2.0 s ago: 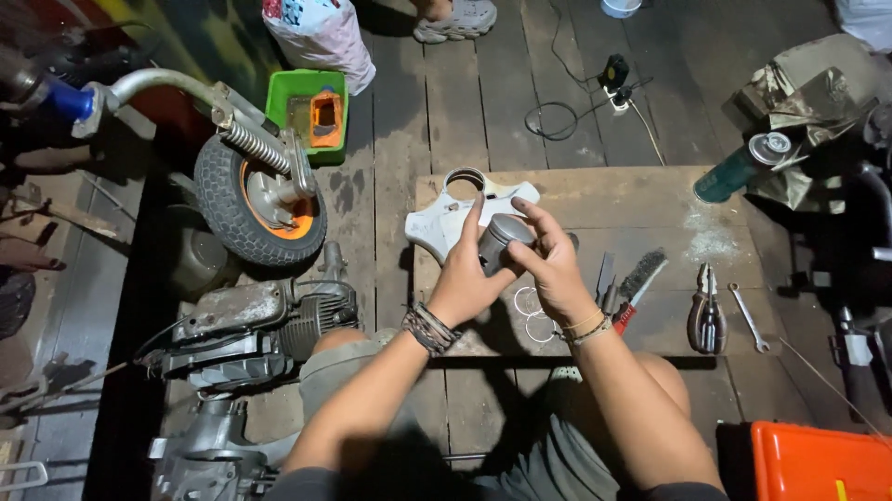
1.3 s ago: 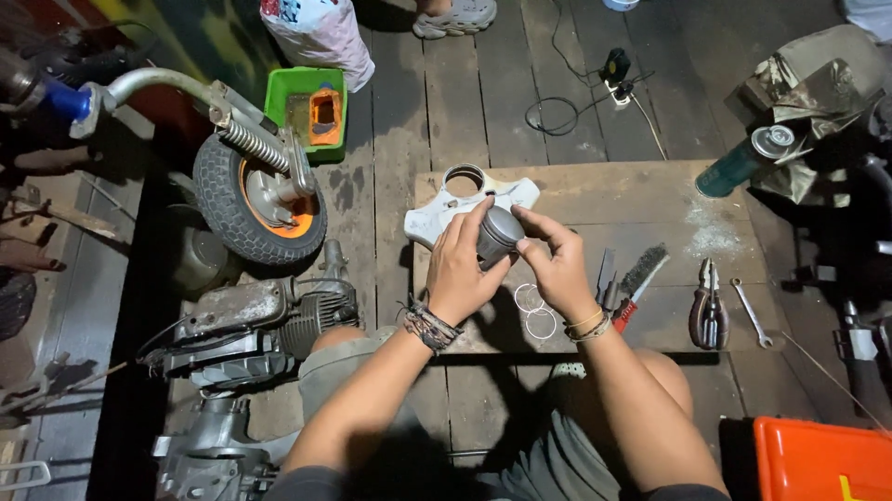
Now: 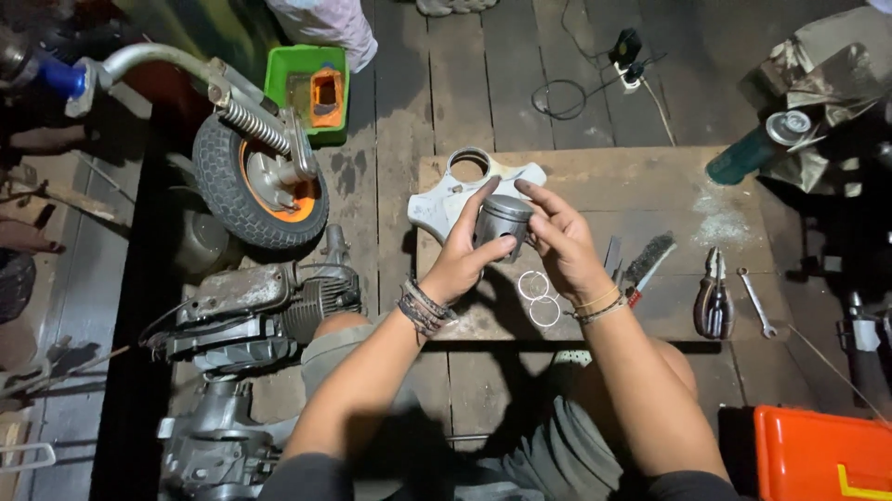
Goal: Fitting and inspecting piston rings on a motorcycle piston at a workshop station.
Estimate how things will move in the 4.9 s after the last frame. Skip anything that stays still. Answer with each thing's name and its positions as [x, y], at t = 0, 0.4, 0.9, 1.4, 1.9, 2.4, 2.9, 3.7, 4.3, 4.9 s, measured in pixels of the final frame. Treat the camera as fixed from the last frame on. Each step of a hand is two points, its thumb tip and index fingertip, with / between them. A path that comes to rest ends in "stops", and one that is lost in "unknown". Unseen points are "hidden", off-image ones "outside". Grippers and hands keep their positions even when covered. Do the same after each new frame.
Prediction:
left hand: [518, 243]/[497, 179] [521, 241]/[477, 176] [521, 242]/[496, 192] [517, 250]/[498, 193] [516, 245]/[494, 192] [518, 233]/[489, 189] [503, 223]/[479, 181] [496, 220]/[490, 185] [481, 226]/[488, 190] [478, 231]/[487, 197]
right hand: [536, 218]/[526, 185] [518, 222]/[520, 186] [523, 235]/[515, 191] [531, 244]/[513, 201] [532, 236]/[509, 193] [523, 226]/[522, 185] [514, 225]/[518, 189] [514, 228]/[532, 182] [497, 244]/[523, 189] [495, 250]/[518, 192]

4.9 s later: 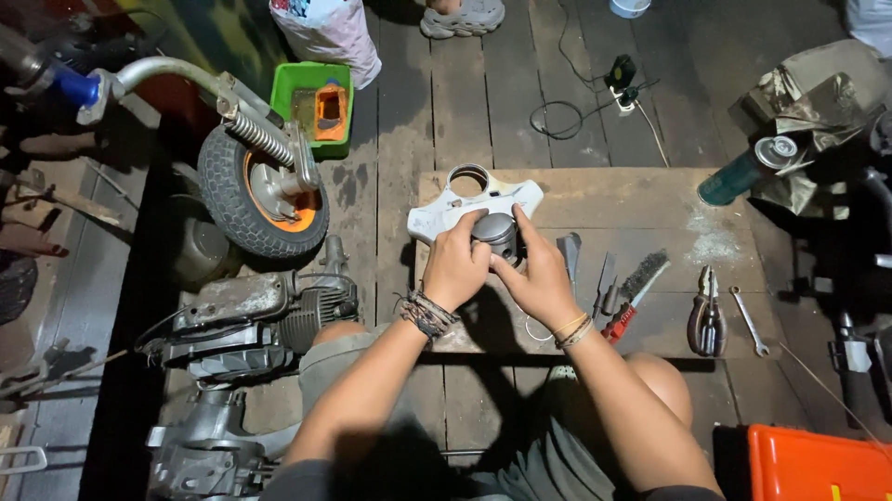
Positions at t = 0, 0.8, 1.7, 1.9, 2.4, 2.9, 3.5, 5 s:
left hand: [477, 243]/[487, 211] [474, 241]/[486, 208] [497, 226]/[493, 208] [501, 226]/[497, 206] [504, 231]/[495, 213] [514, 236]/[501, 213] [508, 234]/[501, 217] [523, 252]/[485, 198]
right hand: [494, 263]/[517, 207] [495, 257]/[518, 204] [507, 245]/[525, 204] [509, 244]/[528, 202] [521, 236]/[531, 202] [542, 230]/[533, 210] [531, 230]/[525, 209] [513, 240]/[527, 232]

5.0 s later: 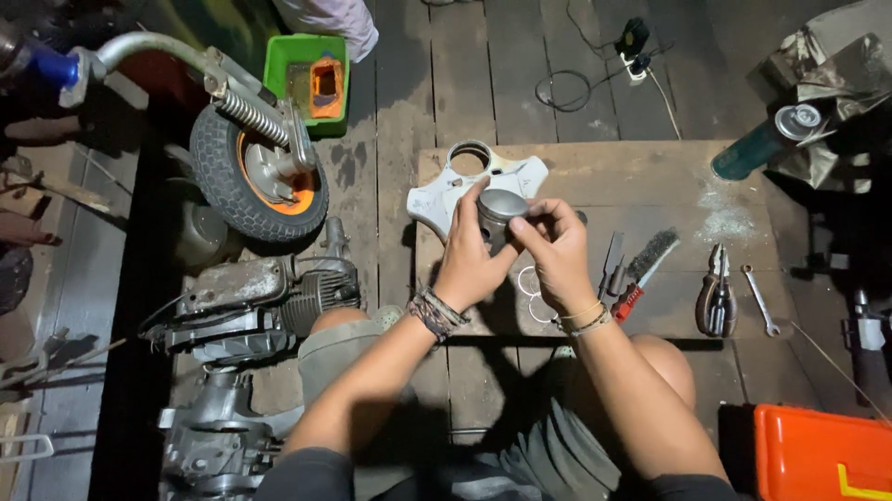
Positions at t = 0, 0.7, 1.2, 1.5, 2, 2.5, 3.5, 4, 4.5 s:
grey metal piston: [500, 218] [506, 216] [494, 218] [495, 221] [496, 223] [498, 225] [498, 241] [503, 218] [499, 222]
left hand: [525, 235]/[485, 178] [515, 239]/[490, 179] [506, 215]/[482, 178] [491, 210]/[487, 179] [478, 208]/[490, 178] [485, 212]/[485, 177] [471, 200]/[486, 168] [489, 204]/[497, 191] [474, 201]/[488, 199]
right hand: [515, 221]/[530, 213] [510, 224]/[533, 223] [534, 209]/[528, 212] [522, 211]/[517, 197] [524, 215]/[515, 205] [522, 214]/[517, 200] [501, 259]/[508, 186] [506, 231]/[521, 191] [496, 247]/[515, 196]

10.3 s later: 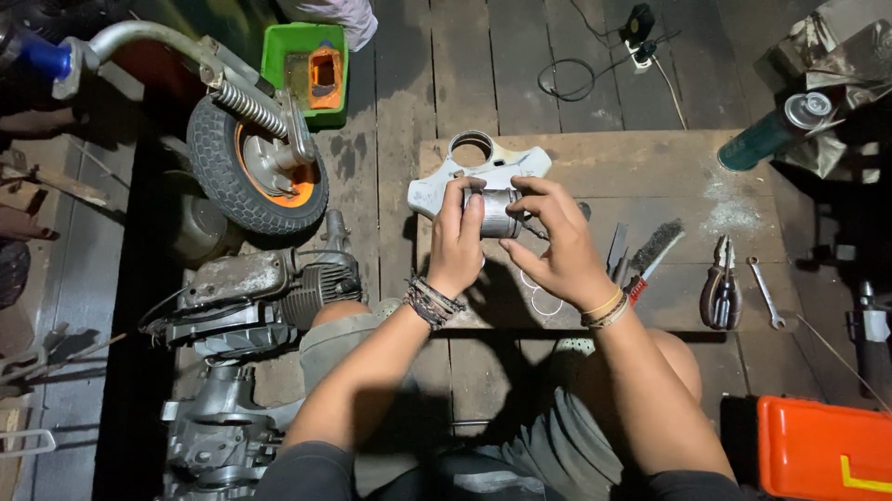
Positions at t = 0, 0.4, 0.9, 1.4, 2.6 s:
right hand: [503, 238]/[511, 210] [505, 236]/[514, 208] [506, 241]/[525, 176] [508, 240]/[514, 197] [498, 248]/[514, 197]

